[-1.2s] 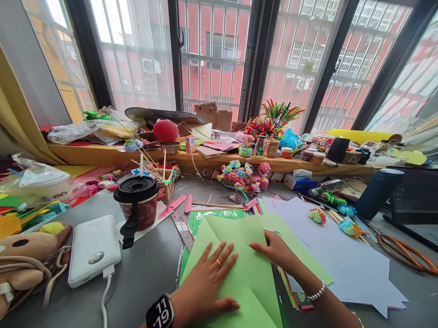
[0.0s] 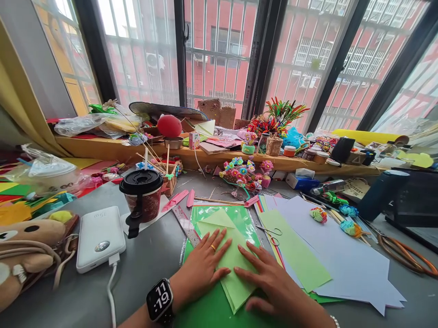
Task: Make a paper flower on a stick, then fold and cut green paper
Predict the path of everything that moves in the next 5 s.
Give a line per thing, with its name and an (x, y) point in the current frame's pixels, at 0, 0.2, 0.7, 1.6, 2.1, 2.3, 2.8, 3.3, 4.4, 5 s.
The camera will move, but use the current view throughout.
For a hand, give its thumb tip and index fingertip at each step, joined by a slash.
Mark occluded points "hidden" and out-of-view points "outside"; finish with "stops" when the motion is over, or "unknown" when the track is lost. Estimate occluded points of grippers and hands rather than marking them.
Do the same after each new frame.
light green paper sheet: (229, 258) (232, 258) (234, 238) (256, 216) (259, 227) (262, 228) (262, 225) (261, 226) (254, 234) (256, 251)
left hand: (231, 272)/(235, 240) (229, 271)/(234, 240) (222, 238)/(224, 211) (237, 176)/(236, 179) (237, 179)/(243, 182) (237, 182)/(242, 185) (236, 183)/(241, 185) (235, 185)/(235, 184) (241, 199)/(244, 202) (247, 199)/(251, 200)
right hand: (252, 300)/(235, 272) (244, 266)/(236, 240) (228, 208)/(228, 205) (265, 183)/(263, 175) (268, 187)/(269, 182) (269, 188)/(270, 184) (270, 190)/(272, 185) (267, 193)/(267, 187) (257, 197)/(255, 199) (251, 201)/(250, 206)

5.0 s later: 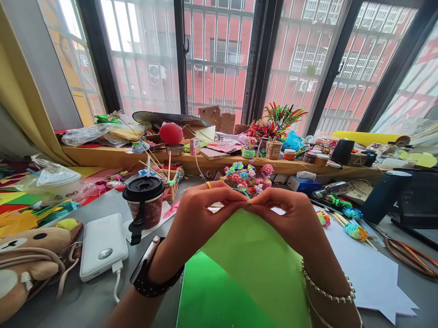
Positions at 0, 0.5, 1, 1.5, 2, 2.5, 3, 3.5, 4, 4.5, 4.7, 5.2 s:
light green paper sheet: (255, 255) (256, 248) (253, 235) (257, 212) (255, 225) (257, 225) (263, 218) (250, 192) (257, 180) (246, 172) (246, 171) (255, 163)
left hand: (245, 203)/(249, 204) (239, 196)/(241, 199) (235, 199)/(232, 205) (230, 182)/(234, 177) (240, 193)/(242, 196) (241, 192)/(239, 202) (243, 196)/(244, 197) (226, 178)/(227, 177) (240, 193)/(240, 196) (238, 192)/(237, 194) (235, 190)/(235, 192) (243, 203)/(242, 206)
right hand: (249, 206)/(249, 210) (247, 206)/(249, 211) (248, 201)/(250, 204) (272, 182)/(272, 180) (268, 184)/(263, 179) (269, 184)/(264, 179) (277, 176)/(272, 173) (257, 193)/(255, 189) (265, 183)/(264, 178) (259, 191)/(256, 184) (255, 191)/(253, 186) (261, 183)/(260, 180)

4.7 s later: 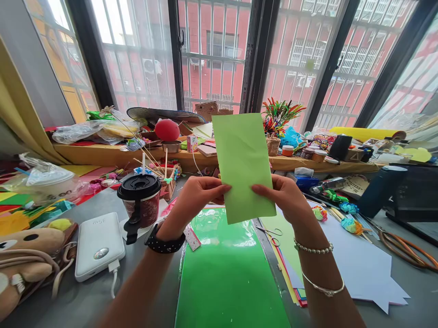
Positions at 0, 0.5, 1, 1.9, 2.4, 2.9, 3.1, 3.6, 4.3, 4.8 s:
light green paper sheet: (244, 168) (253, 160) (252, 160) (235, 178) (240, 205) (245, 220) (246, 223) (250, 230) (255, 247) (246, 230)
left hand: (232, 187)/(232, 189) (240, 200)/(239, 204) (240, 203)/(239, 204) (221, 176)/(221, 175) (223, 175)/(222, 173) (226, 177)/(227, 180) (226, 177)/(225, 181) (229, 183)/(229, 180) (240, 201)/(239, 197) (219, 181)/(220, 182)
right hand: (253, 188)/(251, 183) (259, 180)/(258, 177) (257, 181)/(257, 178) (254, 189)/(256, 191) (253, 189)/(248, 185) (258, 184)/(252, 178) (259, 185)/(253, 178) (257, 189)/(251, 184) (244, 201)/(242, 204) (248, 199)/(247, 203)

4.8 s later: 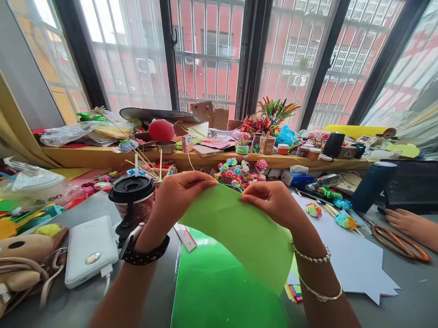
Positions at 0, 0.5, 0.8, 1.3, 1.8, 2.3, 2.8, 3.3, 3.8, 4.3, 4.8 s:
light green paper sheet: (240, 230) (206, 199) (211, 197) (217, 196) (224, 158) (228, 170) (230, 167) (232, 165) (231, 164) (233, 161) (229, 159)
left hand: (212, 182)/(213, 183) (184, 169)/(182, 169) (189, 170)/(185, 171) (189, 171)/(187, 170) (219, 179)/(220, 177) (223, 185)/(223, 185) (223, 187)/(222, 189) (226, 191)/(224, 192) (223, 190)/(222, 190) (226, 193)/(224, 195) (222, 193)/(221, 192)
right hand: (241, 198)/(241, 203) (251, 196)/(252, 200) (252, 194)/(254, 198) (257, 187)/(257, 190) (260, 173)/(259, 176) (244, 186)/(242, 187) (241, 184)/(239, 184) (241, 183)/(240, 183) (240, 188)/(239, 186) (241, 186)/(239, 184) (245, 186)/(247, 187)

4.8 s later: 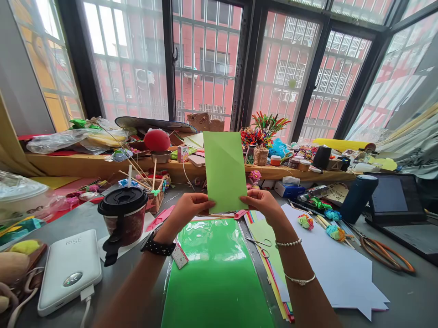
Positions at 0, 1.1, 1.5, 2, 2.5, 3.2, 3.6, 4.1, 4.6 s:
light green paper sheet: (225, 171) (227, 171) (222, 170) (221, 171) (221, 169) (230, 166) (224, 162) (227, 166) (227, 169)
left hand: (217, 205)/(216, 205) (217, 205)/(213, 206) (212, 203)/(209, 205) (212, 202)/(209, 204) (211, 201)/(210, 203) (212, 196)/(212, 194) (222, 199)/(219, 198) (225, 203)/(222, 204) (225, 204)/(222, 204)
right hand: (240, 198)/(242, 199) (239, 200)/(245, 204) (238, 202)/(242, 202) (235, 202)/(240, 203) (238, 204)/(240, 206) (235, 200)/(241, 202) (228, 200)/(230, 201) (229, 199)/(232, 200) (233, 196)/(236, 197)

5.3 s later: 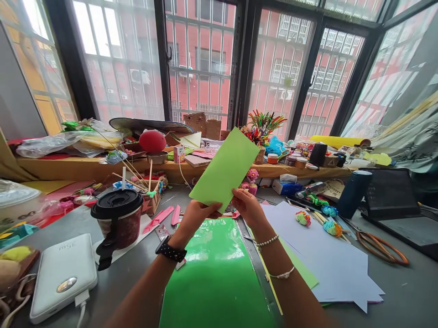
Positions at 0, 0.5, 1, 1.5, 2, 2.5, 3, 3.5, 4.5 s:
light green paper sheet: (224, 170) (225, 174) (229, 176) (238, 178) (230, 172) (232, 198) (228, 216) (228, 222) (238, 225)
left hand: (223, 206)/(220, 207) (225, 207)/(223, 208) (226, 210)/(225, 213) (228, 213)/(225, 218) (222, 208)/(218, 209) (208, 196)/(213, 190) (214, 197)/(216, 196) (212, 195)/(212, 196) (220, 208)/(220, 201)
right hand: (234, 190)/(235, 193) (238, 187)/(240, 189) (254, 181)/(254, 181) (261, 179)/(263, 180) (293, 173)/(286, 173) (246, 194)/(243, 186) (242, 190)/(238, 186) (243, 192)/(243, 191) (237, 206)/(231, 208)

